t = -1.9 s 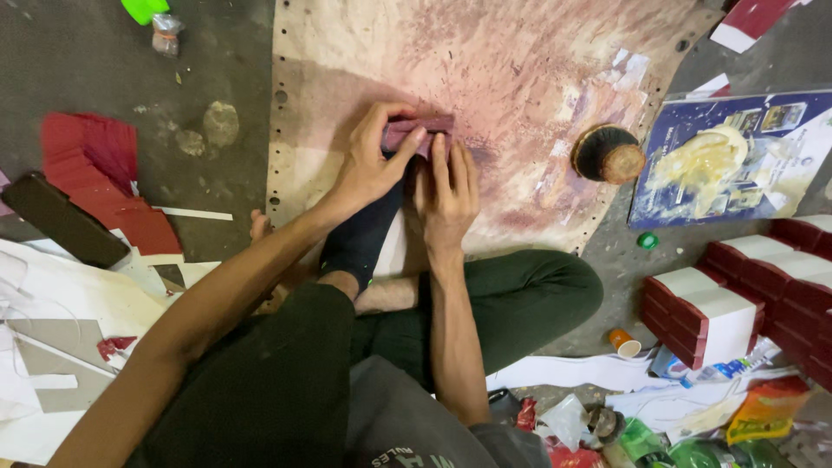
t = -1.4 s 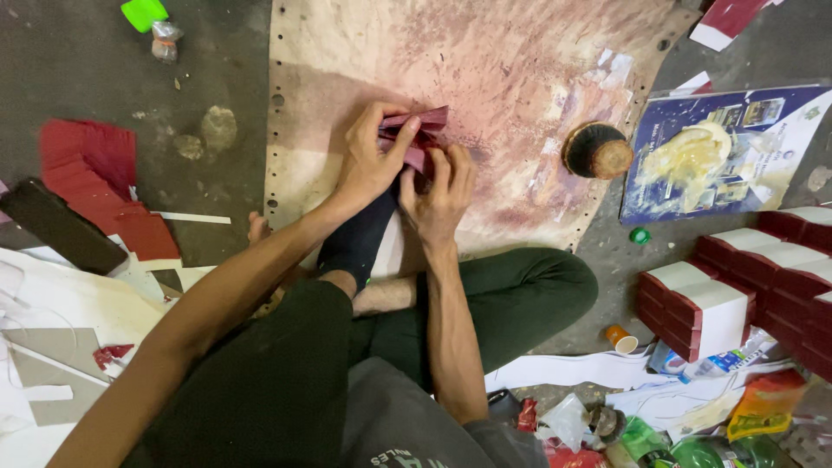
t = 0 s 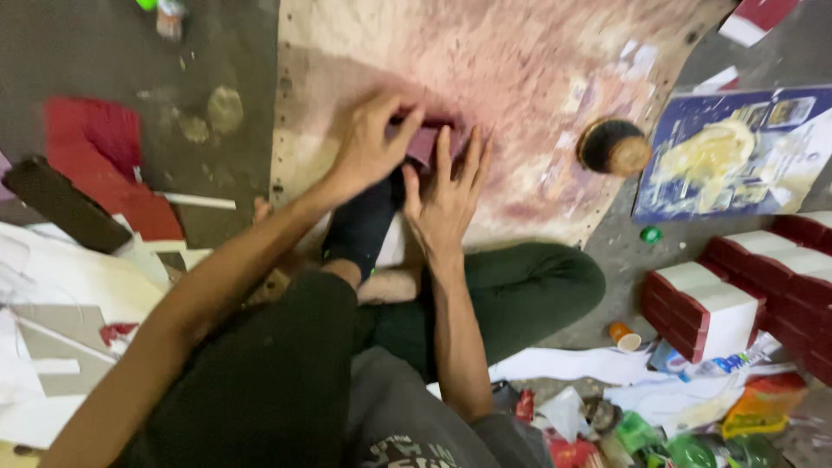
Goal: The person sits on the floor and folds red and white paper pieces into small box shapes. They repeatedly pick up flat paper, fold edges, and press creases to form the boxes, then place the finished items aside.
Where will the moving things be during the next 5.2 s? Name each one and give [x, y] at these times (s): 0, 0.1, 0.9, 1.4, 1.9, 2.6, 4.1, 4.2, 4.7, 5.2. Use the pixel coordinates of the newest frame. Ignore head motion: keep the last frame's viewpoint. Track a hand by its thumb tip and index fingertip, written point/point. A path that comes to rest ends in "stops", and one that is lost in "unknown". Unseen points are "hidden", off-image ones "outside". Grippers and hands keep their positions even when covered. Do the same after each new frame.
small stack of red folded cards: [426, 137] [429, 126] [426, 138] [423, 138] [414, 144] [430, 140] hidden hidden hidden outside
left hand: [420, 112]/[413, 107] [417, 100]/[414, 97] [426, 113]/[425, 103] [424, 97]/[419, 98] [415, 179]/[396, 76] [417, 139]/[420, 107] [417, 167]/[418, 158] [418, 171]/[413, 160] [415, 148]/[415, 144] [434, 148]/[417, 130]
right hand: [412, 169]/[446, 130] [409, 172]/[443, 133] [443, 155]/[478, 132] [445, 153]/[449, 145] [465, 144]/[465, 136] [424, 155]/[500, 133] outside [545, 79]/[587, 60] [588, 370]/[600, 380] [590, 388]/[594, 390]

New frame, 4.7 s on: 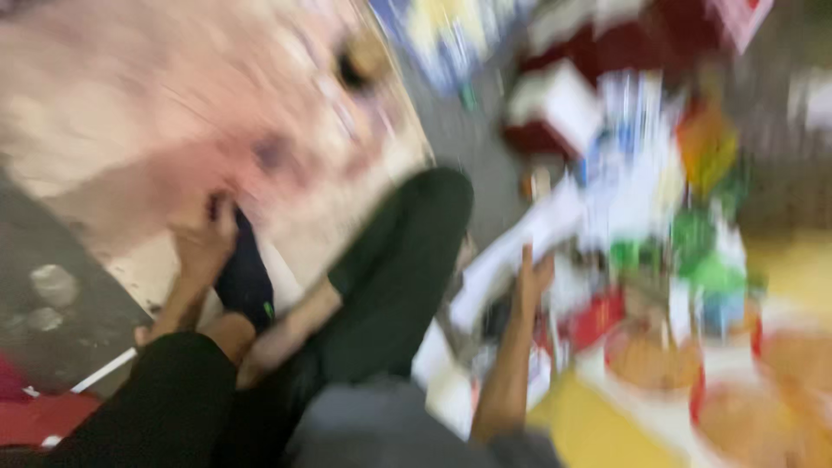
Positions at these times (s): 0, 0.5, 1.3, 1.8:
long white paper strip: [517, 250] [518, 247] [240, 221] [237, 193]
left hand: [227, 191]/[223, 188] [233, 179]/[209, 178] [157, 113]/[144, 97] [168, 70]/[150, 86]
right hand: [528, 233]/[548, 232] [542, 244]/[549, 242] [271, 230]/[265, 193] [280, 250]/[271, 221]

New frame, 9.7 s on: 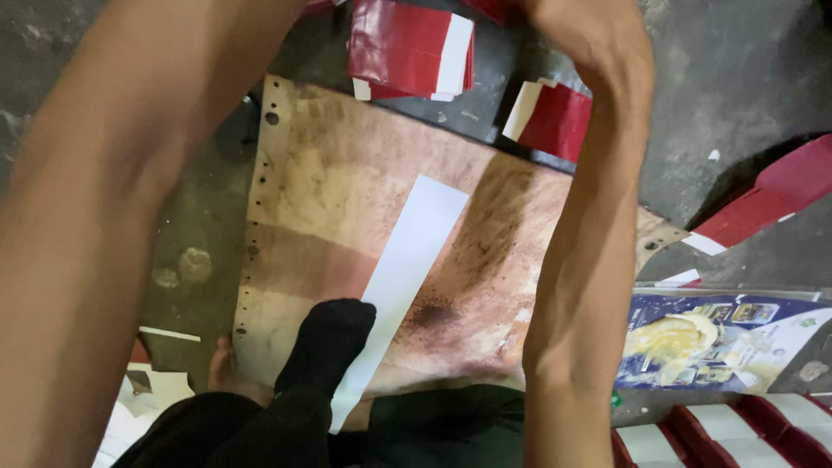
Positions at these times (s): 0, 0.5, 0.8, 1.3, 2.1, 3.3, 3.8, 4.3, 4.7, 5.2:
stack of red folded cards: hidden [588, 191] [369, 287] [402, 286] [392, 291] [430, 75] [418, 64] [412, 95] [401, 261] [409, 258]
thick stack of red cards with white tabs: [411, 51] [411, 51] [411, 51] [411, 51] [411, 51] [411, 51] [413, 85] [400, 132] [390, 292] [396, 294]

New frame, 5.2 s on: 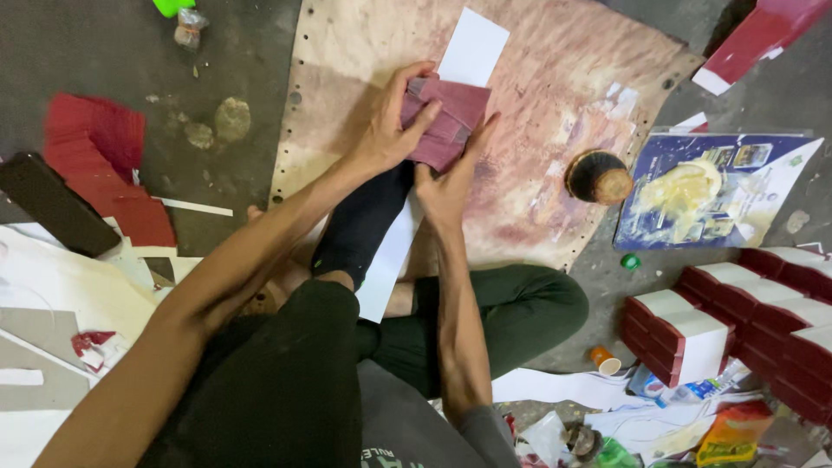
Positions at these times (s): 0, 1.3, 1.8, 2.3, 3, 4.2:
stack of red folded cards: [449, 107] [452, 89] [451, 94] [455, 111] [457, 104] [446, 119]
thick stack of red cards with white tabs: [439, 138] [441, 128] [431, 142] [434, 159] [429, 151] [426, 159]
left hand: [442, 105]/[435, 59] [422, 118]/[432, 61] [421, 119]/[438, 61] [425, 136]/[438, 81] [416, 142]/[425, 84] [424, 111]/[427, 72]
right hand: [420, 159]/[499, 112] [446, 162]/[457, 149] [423, 166]/[493, 141] [421, 186]/[481, 156] [398, 187]/[477, 151] [388, 184]/[468, 138]

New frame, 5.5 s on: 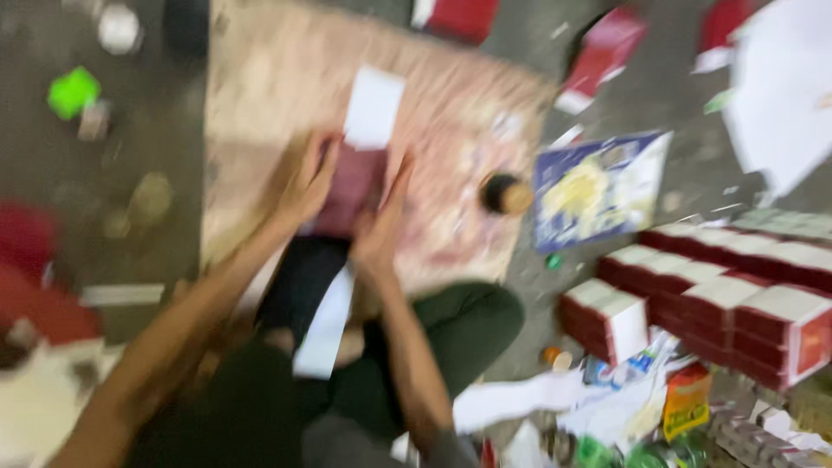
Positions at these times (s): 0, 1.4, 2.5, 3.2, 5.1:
stack of red folded cards: [354, 175] [354, 175] [358, 186] [359, 192] [349, 133]
thick stack of red cards with white tabs: [345, 211] [351, 199] [354, 211] [351, 214] [334, 196]
left hand: [338, 140]/[343, 128] [336, 161]/[331, 143] [335, 166]/[336, 158] [335, 183]/[341, 166] unknown
right hand: [354, 204]/[405, 160] [342, 197]/[384, 149] [357, 207]/[408, 168] [351, 211]/[410, 173] [377, 94]/[370, 81]

